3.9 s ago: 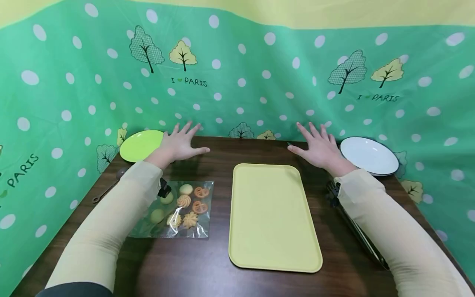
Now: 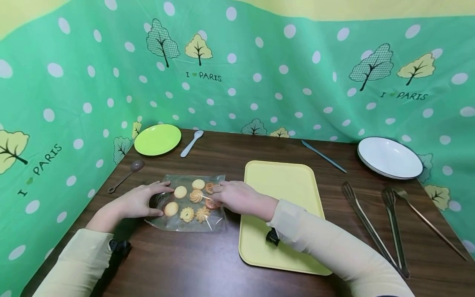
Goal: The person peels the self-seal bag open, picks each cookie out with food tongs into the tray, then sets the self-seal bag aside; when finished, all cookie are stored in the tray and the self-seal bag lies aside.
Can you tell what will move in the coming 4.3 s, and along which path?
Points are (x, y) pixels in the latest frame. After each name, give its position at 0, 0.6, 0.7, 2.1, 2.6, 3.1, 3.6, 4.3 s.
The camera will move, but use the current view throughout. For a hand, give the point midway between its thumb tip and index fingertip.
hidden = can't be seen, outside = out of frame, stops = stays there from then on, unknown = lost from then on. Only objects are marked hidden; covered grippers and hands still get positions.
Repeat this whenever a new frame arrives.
right hand: (228, 204) (229, 192) (229, 190) (238, 212) stops

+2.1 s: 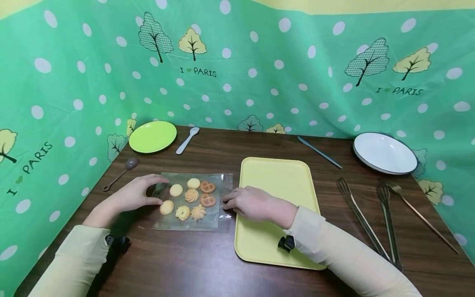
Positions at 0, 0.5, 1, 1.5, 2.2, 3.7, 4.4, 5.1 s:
metal food tongs: (375, 221) (375, 221) (375, 221) (375, 221) (375, 221) (376, 223) (310, 198) (258, 199)
right hand: (234, 210) (234, 209) (234, 209) (236, 210) (236, 210) (397, 225) (333, 208) (275, 204)

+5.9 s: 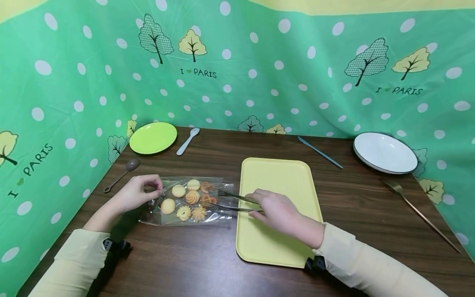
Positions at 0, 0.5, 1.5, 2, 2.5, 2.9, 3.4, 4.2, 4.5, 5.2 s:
metal food tongs: (238, 203) (238, 203) (279, 187) (290, 180) (279, 185) (258, 197) (236, 192) (233, 192) (243, 192) (297, 184)
brown pretzel-shaped cookie: (209, 200) (209, 200) (253, 179) (266, 172) stops
brown pretzel-shaped cookie: (208, 187) (208, 187) (208, 187) (208, 187) (208, 187) (208, 187) (208, 187) (208, 188) (218, 188) (271, 173)
right hand: (254, 207) (254, 208) (296, 194) (307, 186) (297, 192) (277, 202) (255, 196) (249, 195) (260, 196) (315, 192)

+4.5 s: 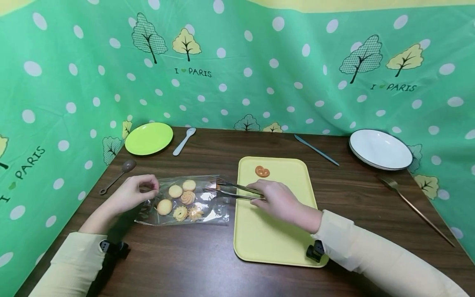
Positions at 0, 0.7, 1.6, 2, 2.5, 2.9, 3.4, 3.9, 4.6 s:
metal food tongs: (240, 191) (293, 183) (302, 178) (272, 191) (234, 195) (216, 193) (213, 194) (228, 192) (284, 193)
brown pretzel-shaped cookie: (215, 187) (268, 172) (282, 172) stops
swirl cookie: (188, 197) (188, 197) (188, 197) (188, 197) (188, 197) (188, 197) (188, 196) (200, 192) (253, 187)
right hand: (256, 195) (312, 190) (322, 186) (290, 196) (252, 197) (235, 195) (230, 196) (245, 194) (300, 198)

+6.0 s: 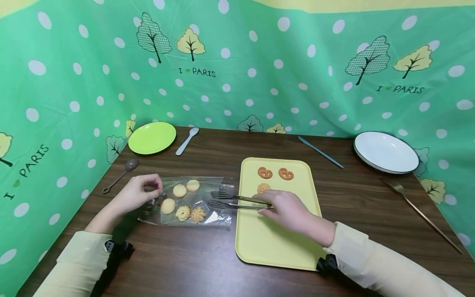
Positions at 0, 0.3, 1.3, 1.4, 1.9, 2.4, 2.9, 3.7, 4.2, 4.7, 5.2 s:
metal food tongs: (247, 202) (236, 205) (234, 197) (234, 196) (232, 203) (234, 201) (273, 196) (315, 201) (307, 197) (258, 197) (225, 199)
star-shaped cookie: (197, 215) (197, 215) (203, 204) (203, 203) (204, 203) (206, 200) (241, 189) (286, 190) stops
right hand: (263, 206) (254, 208) (251, 201) (251, 201) (250, 206) (253, 204) (293, 201) (337, 209) (326, 205) (276, 202) (244, 201)

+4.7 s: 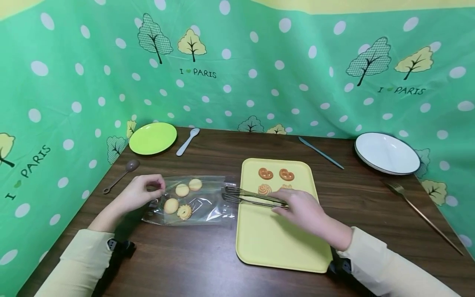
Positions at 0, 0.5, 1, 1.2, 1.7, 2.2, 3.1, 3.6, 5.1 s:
metal food tongs: (259, 198) (225, 200) (219, 200) (227, 195) (222, 203) (223, 201) (283, 202) (297, 216) (218, 189)
pale speckled flower-shaped cookie: (184, 212) (184, 212) (188, 209) (196, 205) (196, 206) (197, 203) (252, 200) (265, 210) hidden
right hand: (277, 203) (245, 202) (240, 201) (243, 198) (242, 203) (244, 201) (305, 208) (319, 221) (236, 192)

